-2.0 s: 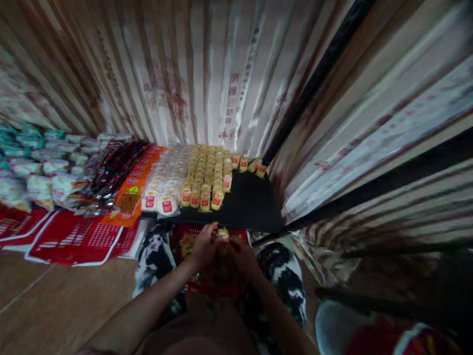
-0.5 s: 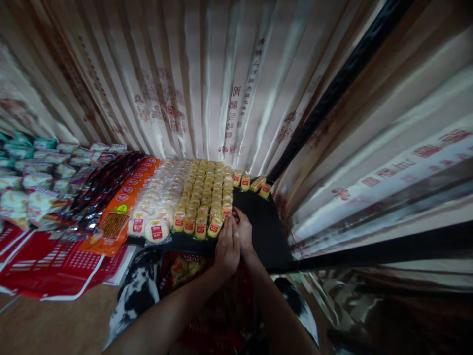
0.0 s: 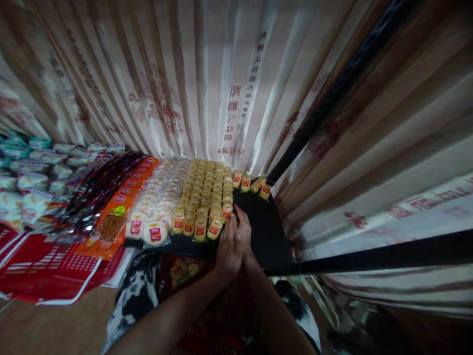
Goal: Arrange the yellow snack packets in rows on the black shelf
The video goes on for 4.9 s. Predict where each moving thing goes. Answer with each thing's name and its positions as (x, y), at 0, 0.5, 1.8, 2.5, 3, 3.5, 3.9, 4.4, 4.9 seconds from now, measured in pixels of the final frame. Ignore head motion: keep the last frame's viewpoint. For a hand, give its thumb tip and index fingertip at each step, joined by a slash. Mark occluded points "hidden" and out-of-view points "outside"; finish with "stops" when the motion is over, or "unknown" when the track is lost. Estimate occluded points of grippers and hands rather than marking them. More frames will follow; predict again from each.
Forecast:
yellow snack packet with red label: hidden hidden hidden hidden (215, 302) (226, 291) (229, 279) (231, 229) (227, 220)

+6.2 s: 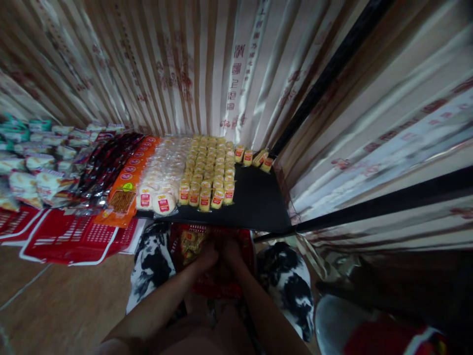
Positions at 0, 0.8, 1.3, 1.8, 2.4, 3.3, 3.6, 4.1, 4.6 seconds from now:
yellow snack packet with red label: hidden hidden (225, 242) (236, 224) (231, 198) (228, 199) (228, 197) (231, 193) (228, 190)
left hand: (219, 251)/(226, 242) (217, 244)/(219, 241) (221, 248)/(222, 241) (230, 237)/(230, 229) (225, 217)/(226, 200) (220, 211)/(223, 198) (227, 215)/(234, 205) stops
right hand: (224, 242)/(220, 241) (221, 246)/(213, 234) (230, 245)/(234, 232) (240, 226)/(241, 216) (235, 199)/(238, 188) (232, 199)/(232, 189) (231, 200)/(233, 192) (241, 196)/(238, 191) unknown

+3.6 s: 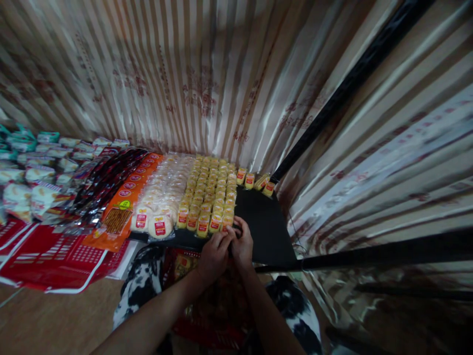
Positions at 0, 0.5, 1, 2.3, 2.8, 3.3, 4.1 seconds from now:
yellow snack packet with red label: (228, 223) (230, 219) (228, 215) stops
right hand: (231, 227)/(233, 217) (242, 223)/(238, 217) unknown

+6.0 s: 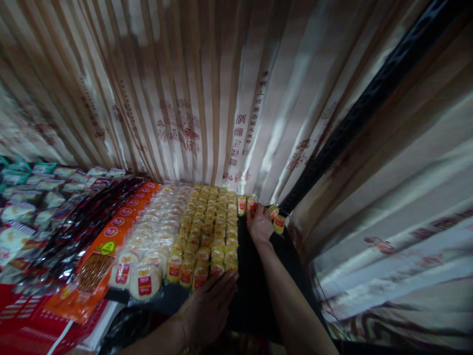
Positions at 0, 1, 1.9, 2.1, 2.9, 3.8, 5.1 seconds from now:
yellow snack packet with red label: (273, 212) (273, 212) (265, 209) (262, 207) (260, 206) stops
right hand: (249, 211)/(255, 206) (248, 211)/(251, 207) (260, 212)/(273, 204) (259, 211)/(269, 204) (248, 211)/(254, 201) (249, 215)/(249, 205) (255, 224)/(254, 215)

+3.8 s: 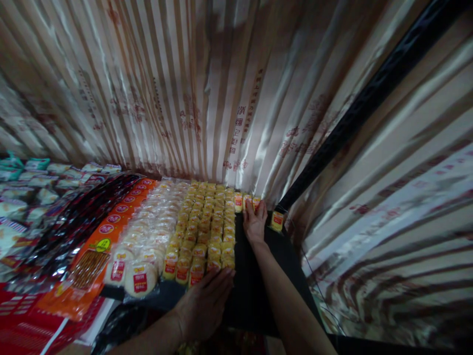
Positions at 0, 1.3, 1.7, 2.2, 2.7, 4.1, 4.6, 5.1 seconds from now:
yellow snack packet with red label: hidden hidden hidden hidden hidden outside outside (256, 347)
right hand: (247, 211)/(247, 202) (252, 221)/(252, 212) (262, 288)/(258, 271) outside outside outside outside outside

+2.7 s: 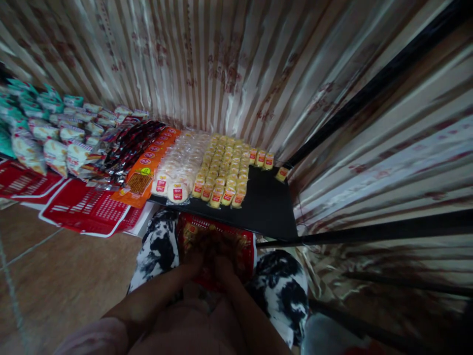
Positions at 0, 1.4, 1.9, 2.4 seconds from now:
yellow snack packet with red label: hidden (243, 246) (243, 239) (259, 231)
left hand: (208, 256)/(212, 244) (233, 262)/(238, 243) (238, 235)/(237, 235) (258, 234)/(253, 235)
right hand: (215, 264)/(213, 265) (253, 242)/(246, 241) (256, 244)/(248, 244) (267, 238)/(256, 235)

